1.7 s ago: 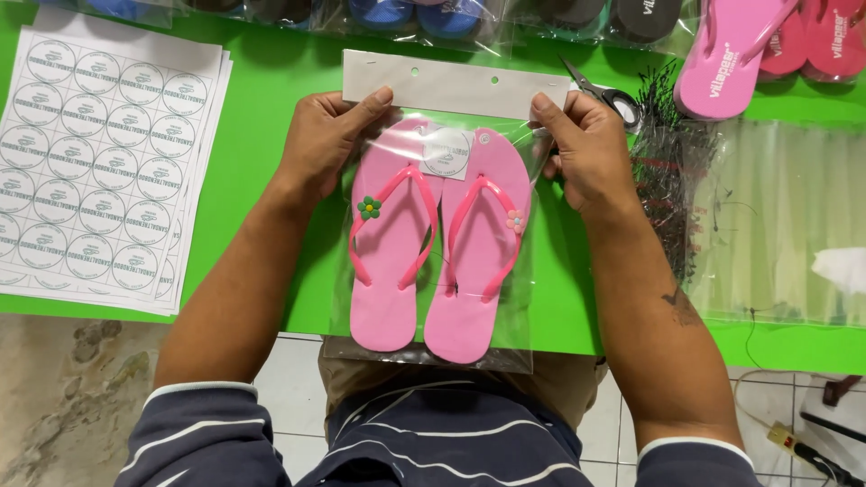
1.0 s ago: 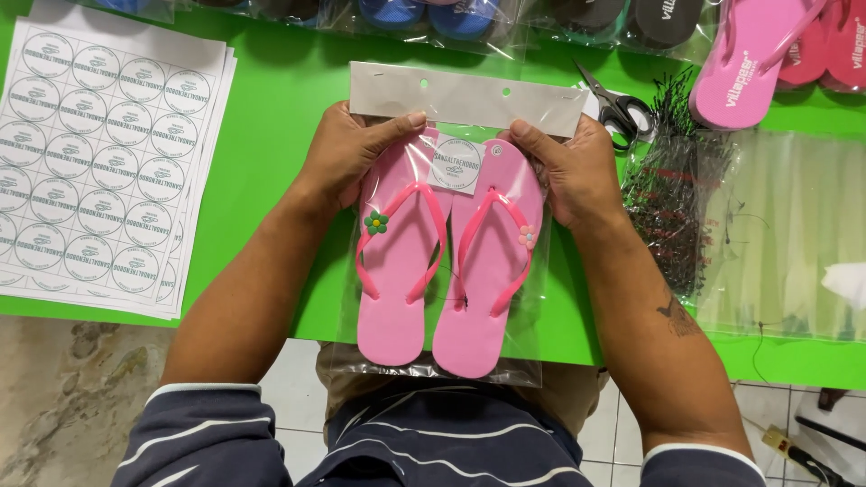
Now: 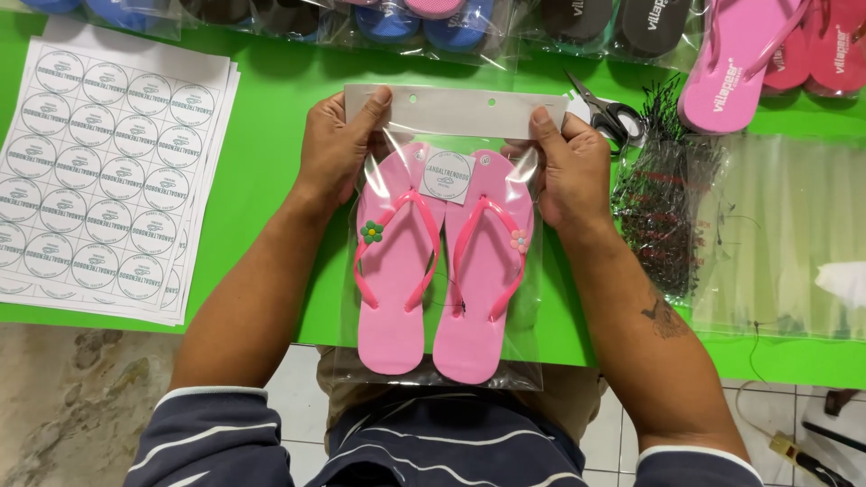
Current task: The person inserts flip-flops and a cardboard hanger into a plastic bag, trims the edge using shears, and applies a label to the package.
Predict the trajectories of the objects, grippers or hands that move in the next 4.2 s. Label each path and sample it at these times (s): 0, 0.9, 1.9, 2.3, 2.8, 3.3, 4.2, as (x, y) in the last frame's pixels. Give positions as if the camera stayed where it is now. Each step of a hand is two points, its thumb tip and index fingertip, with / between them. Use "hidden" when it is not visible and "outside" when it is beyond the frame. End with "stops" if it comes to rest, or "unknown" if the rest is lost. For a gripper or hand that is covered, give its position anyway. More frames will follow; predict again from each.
pink flip-flop, right foot: (741, 43) (753, 16) outside outside (621, 13) stops
left hand: (388, 93)/(380, 118) (392, 95)/(391, 83) (393, 100)/(395, 92) (387, 96)/(394, 94) (376, 88)/(382, 87) (336, 112)/(314, 87) (368, 366)/(362, 388)
right hand: (537, 113)/(528, 116) (689, 78)/(785, 68) outside (575, 3)/outside (502, 101)/(514, 103) (545, 127)/(576, 88) (517, 369)/(496, 381)

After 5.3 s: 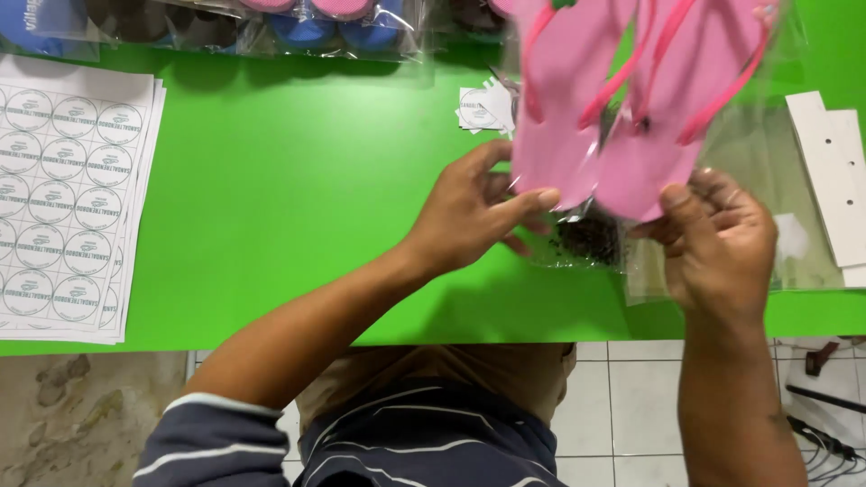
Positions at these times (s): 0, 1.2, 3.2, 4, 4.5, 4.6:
bagged pink flip-flops with flower charms: (636, 68) (702, 8) stops
pink flip-flop, right foot: outside outside hidden (421, 228) (428, 219) (432, 215)
pink flip-flop, left foot: outside outside hidden (349, 208) (351, 220) (353, 241)
left hand: (552, 203)/(540, 164) (516, 129)/(516, 123) unknown
right hand: (671, 188)/(685, 181) (852, 19)/(865, 23) (431, 218)/(433, 218) (438, 196)/(467, 176) (445, 167)/(466, 172) (449, 164)/(472, 169)

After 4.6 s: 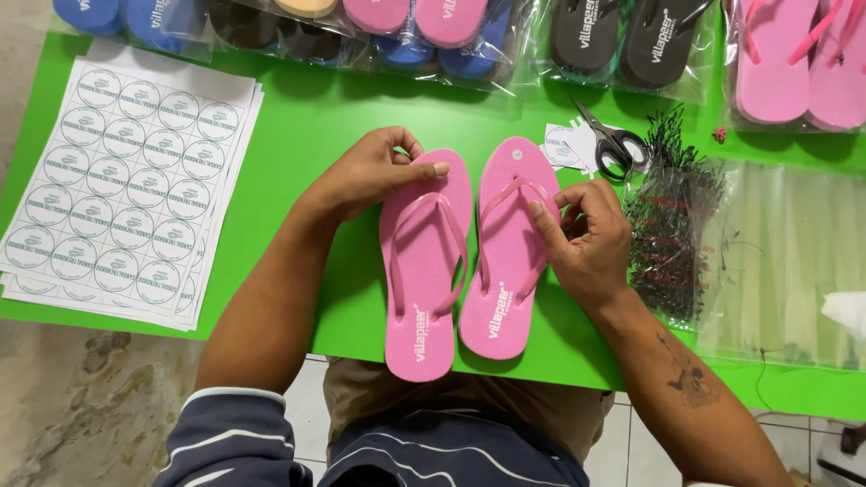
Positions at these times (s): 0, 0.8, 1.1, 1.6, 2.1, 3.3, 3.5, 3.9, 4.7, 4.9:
pink flip-flop, right foot: (511, 249) (525, 232) (519, 242) (508, 253) (530, 214) (501, 212) (502, 208) (497, 210) (523, 206) (523, 206)
pink flip-flop, left foot: (425, 262) (426, 242) (429, 261) (429, 261) (422, 227) (422, 217) (429, 218) (423, 217) (432, 212) (432, 212)
left hand: (447, 170)/(427, 163) (445, 146)/(430, 125) (499, 164)/(495, 137) (521, 186)/(512, 167) (424, 127)/(397, 109) (419, 162)/(397, 167) (430, 162)/(408, 164) (430, 149)/(410, 150) (515, 200)/(520, 189) (632, 299)/(649, 292)
right hand: (536, 201)/(557, 209) (559, 195)/(574, 207) (551, 224)/(570, 233) (521, 241)/(551, 240) (551, 192)/(580, 156) (531, 214)/(545, 181) (529, 213)/(542, 180) (512, 222)/(531, 185) (562, 203)/(562, 188) (746, 194)/(713, 198)

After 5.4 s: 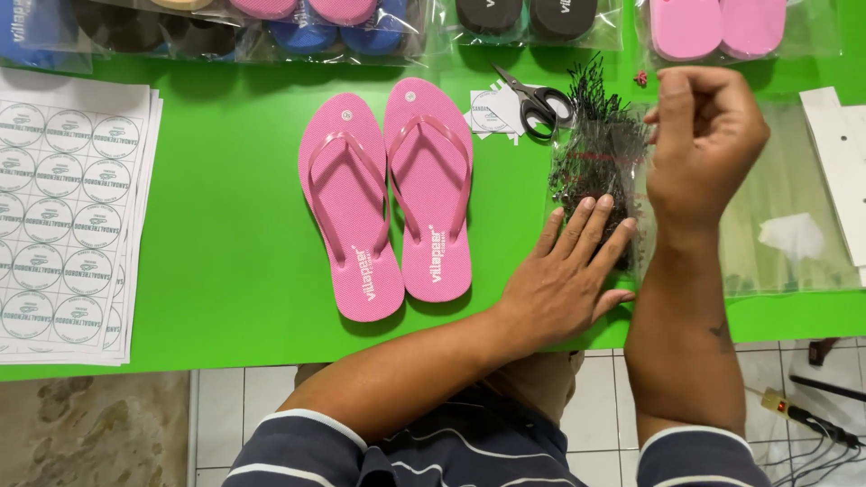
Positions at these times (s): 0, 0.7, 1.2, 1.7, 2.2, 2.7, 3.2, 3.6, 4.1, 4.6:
thin black loop fastener: hidden hidden hidden (601, 60) (582, 80) (576, 80) (566, 80) (454, 150) (451, 151) (432, 154)
left hand: (633, 295)/(631, 222) (633, 295)/(628, 219) (634, 290)/(628, 214) (633, 288)/(627, 213) (624, 263)/(601, 187) (624, 263)/(602, 188) (484, 231)/(499, 203) (368, 178)/(363, 167) (381, 184)/(377, 162) (371, 175)/(369, 175)
right hand: (675, 75)/(666, 84) (573, 81)/(594, 100) (579, 64)/(580, 82) (616, 36)/(607, 45) (583, 50)/(589, 58) outside (566, 85)/(565, 96) (489, 132)/(494, 137) (463, 148)/(466, 151) (440, 156)/(446, 158)

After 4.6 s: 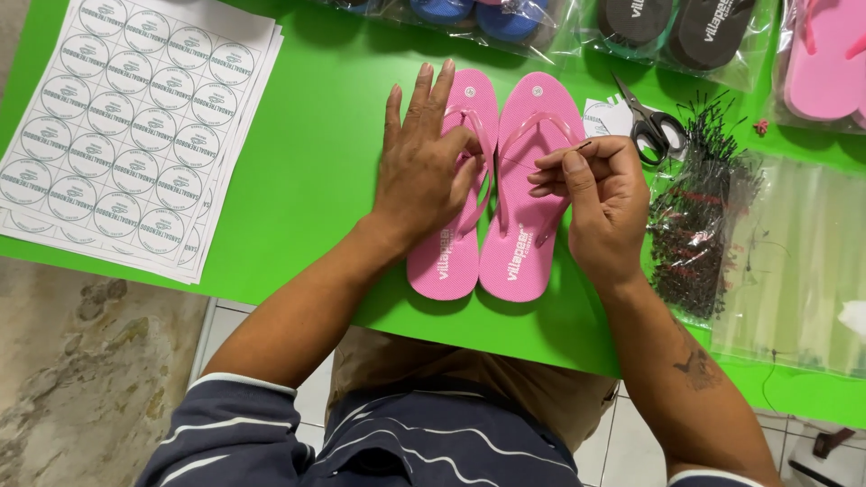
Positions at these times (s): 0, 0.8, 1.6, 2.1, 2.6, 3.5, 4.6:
thin black loop fastener: (563, 152) (507, 161) (506, 155) (504, 157) (505, 161) (500, 170) (500, 169)
left hand: (476, 159)/(474, 158) (498, 154)/(494, 142) (500, 153)/(499, 136) (498, 155)/(499, 141) (501, 158)/(500, 147) (497, 157)/(501, 157) (496, 157)/(499, 158)
right hand: (573, 156)/(576, 159) (521, 163)/(522, 158) (514, 164)/(513, 164) (510, 166)/(510, 168) (510, 164)/(509, 165) stops

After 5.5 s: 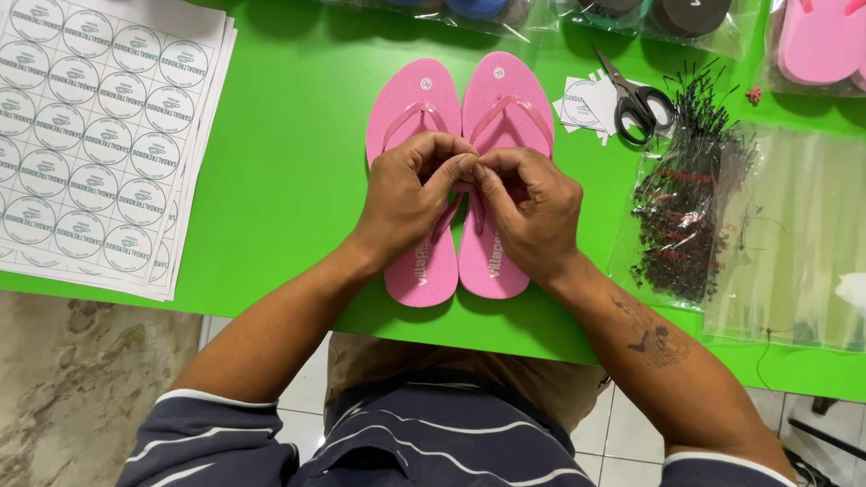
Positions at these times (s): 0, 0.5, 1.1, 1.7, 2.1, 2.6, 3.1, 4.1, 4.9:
pink flip-flop, right foot: (501, 176) (501, 176) (504, 180) (511, 161) (520, 159) stops
pink flip-flop, left foot: (417, 181) (417, 181) (418, 181) (416, 146) stops
thin black loop fastener: (476, 165) (484, 139) (484, 139) (484, 139) (484, 139) (484, 139) (484, 139) (484, 139) hidden
clear plastic bag: hidden hidden hidden outside outside (862, 246) outside (632, 254) (360, 199)
white cardboard hanger: hidden hidden hidden outside outside outside outside (799, 248) (467, 213)
left hand: (470, 154)/(474, 149) (432, 127)/(430, 102) (468, 160)/(459, 88) (481, 142)/(449, 64) (467, 146)/(455, 95) (482, 155)/(471, 110) (509, 189)/(508, 161) (510, 235)/(535, 192) (172, 56)/(109, 29)
right hand: (477, 161)/(477, 161) (536, 141)/(542, 127) (540, 164)/(537, 147) (542, 155)/(551, 116) (635, 165)/(664, 121) (732, 256)/(771, 238) outside (754, 276)/(795, 283) (557, 168)/(543, 181)

